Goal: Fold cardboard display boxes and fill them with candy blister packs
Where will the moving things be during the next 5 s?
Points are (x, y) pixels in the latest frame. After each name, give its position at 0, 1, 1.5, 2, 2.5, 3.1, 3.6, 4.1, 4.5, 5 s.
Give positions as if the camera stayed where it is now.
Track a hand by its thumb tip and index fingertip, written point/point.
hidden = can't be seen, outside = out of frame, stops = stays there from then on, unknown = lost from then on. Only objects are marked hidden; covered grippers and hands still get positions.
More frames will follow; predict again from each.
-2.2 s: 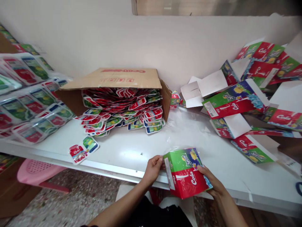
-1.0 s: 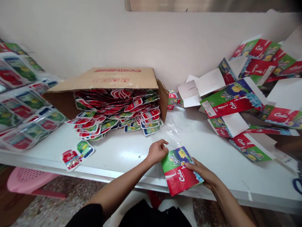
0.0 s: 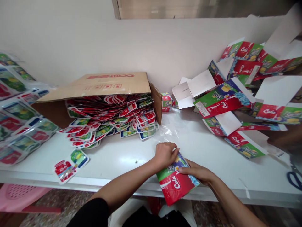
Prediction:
filled red and green display box in clear wrap: (177, 178) (175, 173) (170, 173) (169, 172) (168, 171) (168, 170) (158, 178) (160, 178) (161, 171) (159, 170)
left hand: (178, 149)/(176, 150) (155, 156)/(155, 153) (152, 167)/(153, 162) (150, 166)/(153, 166) (152, 164)/(156, 169) (159, 175)/(150, 163) (138, 169)/(137, 162) (153, 147)/(155, 149) (149, 163)/(153, 157) (169, 191)/(148, 168)
right hand: (181, 169)/(174, 161) (179, 163)/(175, 168) (171, 193)/(166, 163) (170, 194)/(161, 167) (166, 193)/(162, 166) (179, 161)/(178, 157) (166, 168)/(171, 154) (165, 172)/(169, 151) (162, 171)/(169, 147) (170, 164)/(170, 154)

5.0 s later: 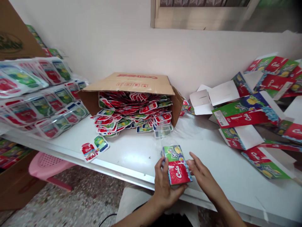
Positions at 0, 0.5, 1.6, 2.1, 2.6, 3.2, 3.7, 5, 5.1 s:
filled red and green display box in clear wrap: (176, 165) (176, 163) (164, 157) (160, 156) (158, 156) (150, 155) (155, 153) (150, 154) (150, 154)
left hand: (184, 187)/(167, 161) (180, 181)/(164, 159) (159, 168)/(148, 151) (158, 168)/(147, 155) (156, 167)/(150, 163) (139, 169)/(151, 167) (156, 144)/(155, 135) (155, 144)/(150, 129) (155, 146)/(149, 128)
right hand: (188, 162)/(186, 154) (192, 181)/(186, 176) (176, 176)/(178, 164) (177, 157)/(173, 155) (177, 160)/(173, 160) (147, 169)/(155, 149) (148, 169)/(161, 148) (144, 172)/(155, 153) (147, 173)/(155, 153)

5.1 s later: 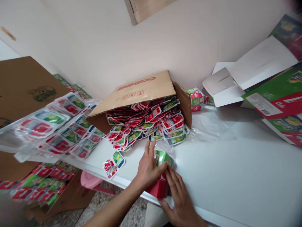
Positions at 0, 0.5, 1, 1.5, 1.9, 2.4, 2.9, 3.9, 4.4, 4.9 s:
filled red and green display box in clear wrap: (160, 173) (159, 173) (160, 176) (159, 175) (159, 176) (159, 175) (155, 178) (154, 173) (148, 173) (153, 178)
left hand: (165, 162)/(155, 140) (162, 173)/(151, 144) (160, 179)/(153, 146) (161, 178)/(153, 147) (167, 175)/(158, 153) (163, 171)/(156, 152) (145, 176)/(152, 164) (156, 198)/(144, 167) (155, 193)/(139, 172) (144, 201)/(138, 191)
right hand: (161, 197)/(166, 172) (166, 193)/(165, 175) (167, 157)/(164, 154) (171, 158)/(169, 160) (173, 161)/(171, 163) (171, 172)/(170, 170) (151, 200)/(158, 170) (159, 195)/(168, 164) (158, 192)/(160, 172) (159, 207)/(150, 193)

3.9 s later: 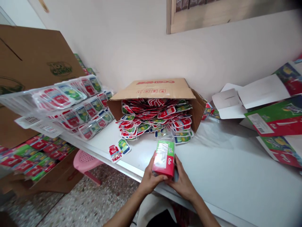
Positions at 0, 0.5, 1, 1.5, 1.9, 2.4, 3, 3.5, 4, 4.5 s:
filled red and green display box in clear wrap: (164, 160) (159, 158) (164, 162) (161, 158) (160, 156) (157, 153) (161, 156) (168, 164) stops
clear plastic strip: hidden hidden hidden hidden hidden (166, 181) (169, 193) hidden hidden hidden
left hand: (167, 178)/(156, 152) (166, 174)/(150, 156) (154, 180)/(146, 174) (169, 175)/(169, 158) (169, 173)/(170, 153) (163, 165)/(161, 148) (166, 170)/(168, 153) (163, 180)/(152, 158) (156, 180)/(156, 170) (155, 186)/(152, 177)
right hand: (166, 179)/(176, 155) (166, 175)/(171, 158) (167, 187)/(162, 173) (171, 181)/(174, 163) (169, 175)/(170, 168) (170, 175)/(170, 180) (175, 195)/(177, 203) (176, 188)/(179, 163) (169, 179)/(166, 169) (169, 180)/(167, 172)

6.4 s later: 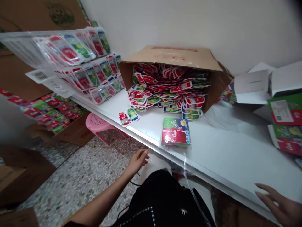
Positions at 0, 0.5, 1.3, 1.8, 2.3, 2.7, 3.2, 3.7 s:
clear plastic strip: (185, 172) (178, 170) (175, 156) (176, 146) (177, 143) (176, 142) (176, 141) hidden
left hand: (148, 149)/(149, 152) (162, 159)/(158, 160) (157, 152)/(161, 149) (158, 149)/(161, 150) (159, 143)/(163, 143) (158, 136)/(159, 139) (161, 132)/(159, 140) (161, 135)/(158, 126)

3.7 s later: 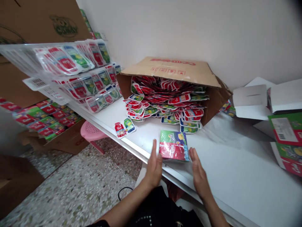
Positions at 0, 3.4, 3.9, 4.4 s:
left hand: (158, 154)/(155, 142) (193, 175)/(182, 145) (177, 146)/(179, 142) (180, 131)/(181, 126)

